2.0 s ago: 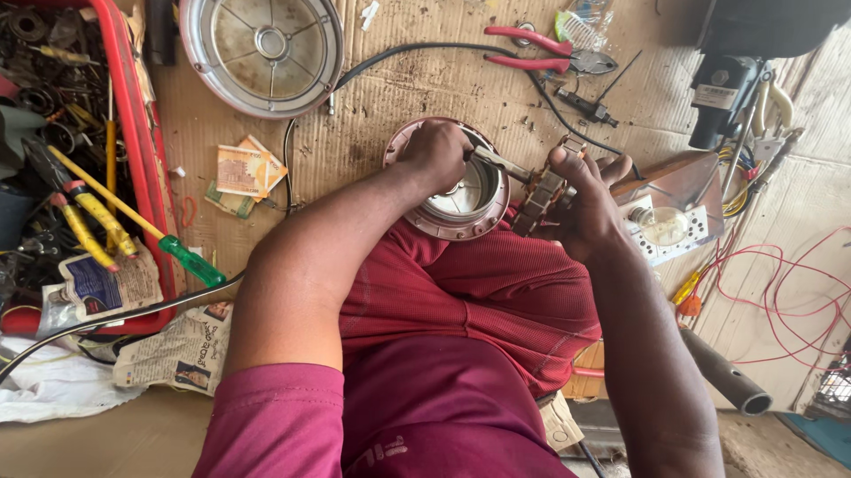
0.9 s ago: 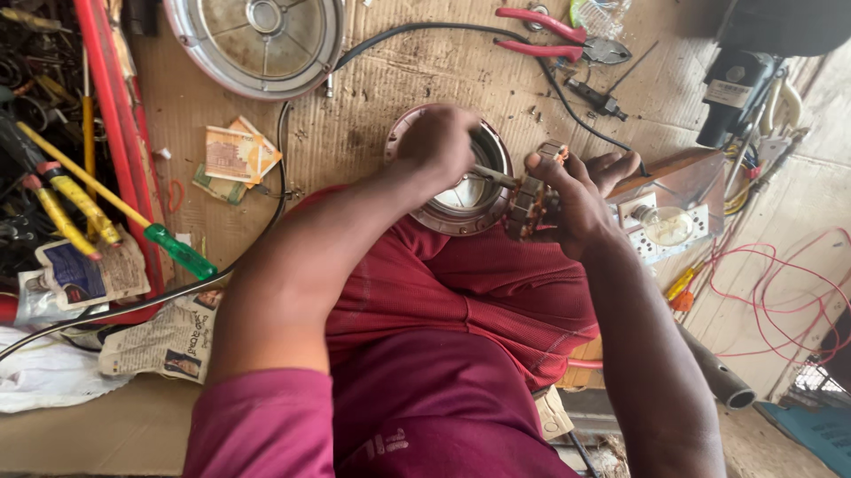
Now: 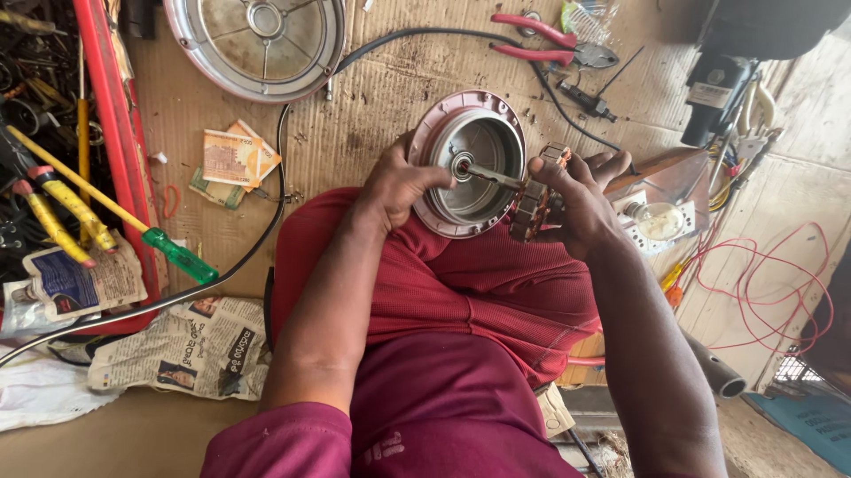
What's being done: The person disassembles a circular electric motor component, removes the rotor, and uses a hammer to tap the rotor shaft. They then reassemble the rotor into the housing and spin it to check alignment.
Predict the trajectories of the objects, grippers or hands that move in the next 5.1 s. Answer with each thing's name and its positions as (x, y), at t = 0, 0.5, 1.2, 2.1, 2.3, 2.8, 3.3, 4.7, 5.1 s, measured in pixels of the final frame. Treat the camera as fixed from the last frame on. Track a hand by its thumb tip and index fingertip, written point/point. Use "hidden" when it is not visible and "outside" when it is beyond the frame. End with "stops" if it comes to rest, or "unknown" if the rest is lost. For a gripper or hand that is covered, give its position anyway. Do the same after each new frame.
maroon round motor housing: (467, 165) (476, 160) (477, 158) (482, 162) (481, 162) (483, 160) (483, 163) (475, 177) (484, 164)
copper-wound rotor with shaft: (537, 194) (536, 187) (533, 180) (509, 176) (510, 176) (508, 177) (507, 178) (478, 191) (483, 182)
left hand: (450, 179)/(440, 134) (468, 194)/(447, 135) (463, 205)/(467, 150) (470, 209)/(476, 154) (471, 210)/(476, 156) (471, 208)/(475, 159) (469, 210)/(474, 164) (449, 204)/(442, 153) (470, 177)/(428, 129)
right hand: (541, 164)/(550, 151) (535, 160)/(554, 142) (523, 154)/(557, 138) (494, 148)/(538, 145) (495, 145)/(537, 143) (494, 143)/(543, 146) (493, 146)/(544, 147) (512, 188)/(519, 150) (506, 189)/(527, 148)

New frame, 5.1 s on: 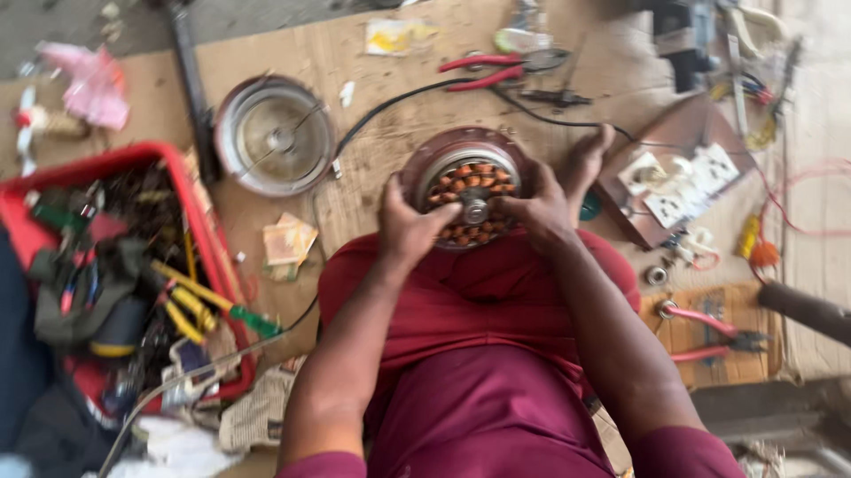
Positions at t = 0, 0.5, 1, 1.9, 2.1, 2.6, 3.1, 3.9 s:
copper-wound rotor with shaft: (472, 204) (474, 203) (473, 198) (468, 196) (466, 197) (467, 202) (469, 186) (466, 188)
left hand: (454, 205)/(410, 172) (459, 207)/(404, 169) (456, 200)/(400, 166) (453, 199)/(393, 167) stops
right hand: (494, 206)/(512, 162) (491, 201)/(514, 163) (491, 195)/(523, 159) (484, 193)/(522, 162) (482, 194)/(521, 162) (482, 192)/(509, 159) (502, 172)/(510, 155) (507, 169)/(513, 155)

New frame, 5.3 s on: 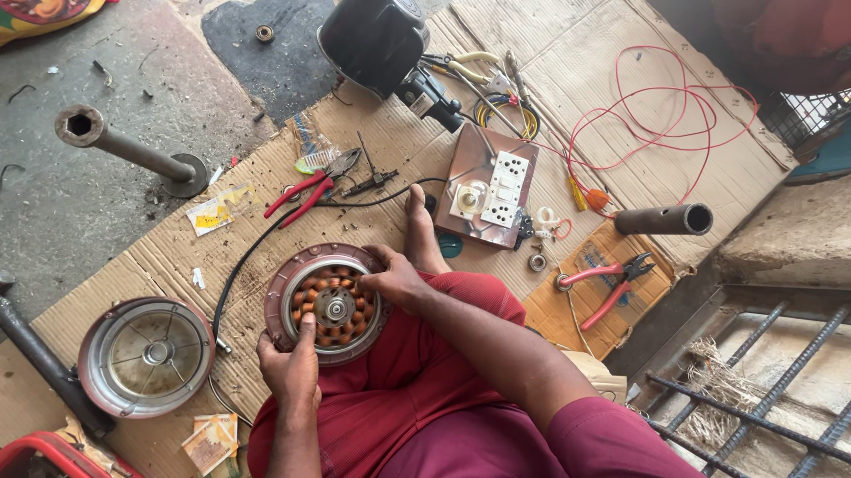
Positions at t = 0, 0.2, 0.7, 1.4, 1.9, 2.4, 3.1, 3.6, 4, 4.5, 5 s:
maroon round motor housing: (327, 305) (326, 306) (320, 316) (330, 308) (327, 312) (318, 320) (337, 331) stops
copper-wound rotor with shaft: (332, 307) (332, 307) (327, 319) (337, 312) (336, 319) (329, 326) (344, 341) (343, 346) (343, 342) stops
left hand: (308, 317)/(279, 318) (310, 324)/(278, 321) (286, 322)/(275, 342) (326, 324)/(260, 339) (328, 331)/(259, 347) (322, 339)/(261, 360) (346, 354)/(305, 338) (319, 355)/(297, 342) (354, 380)/(300, 343) (341, 372)/(298, 345) (323, 366)/(295, 344)
right hand: (359, 285)/(362, 250) (348, 277)/(359, 251) (362, 300)/(348, 268) (349, 306)/(363, 258) (347, 309)/(358, 260) (341, 319)/(335, 255) (361, 318)/(354, 264) (362, 322)/(354, 267) (340, 323)/(359, 268) (345, 327)/(363, 262) (360, 333)/(358, 261)

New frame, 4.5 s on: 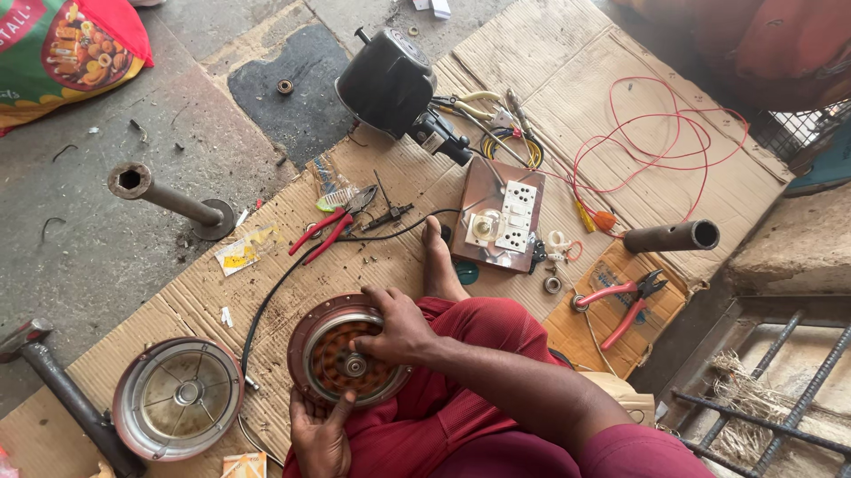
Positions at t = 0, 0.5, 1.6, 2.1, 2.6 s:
left hand: (351, 393)/(310, 370) (334, 388)/(306, 369) (334, 385)/(295, 382) (351, 382)/(296, 380) (329, 373)/(299, 385)
right hand: (353, 347)/(367, 285) (368, 353)/(363, 284) (370, 358)/(366, 289) (366, 346)/(365, 288) (375, 362)/(373, 291)

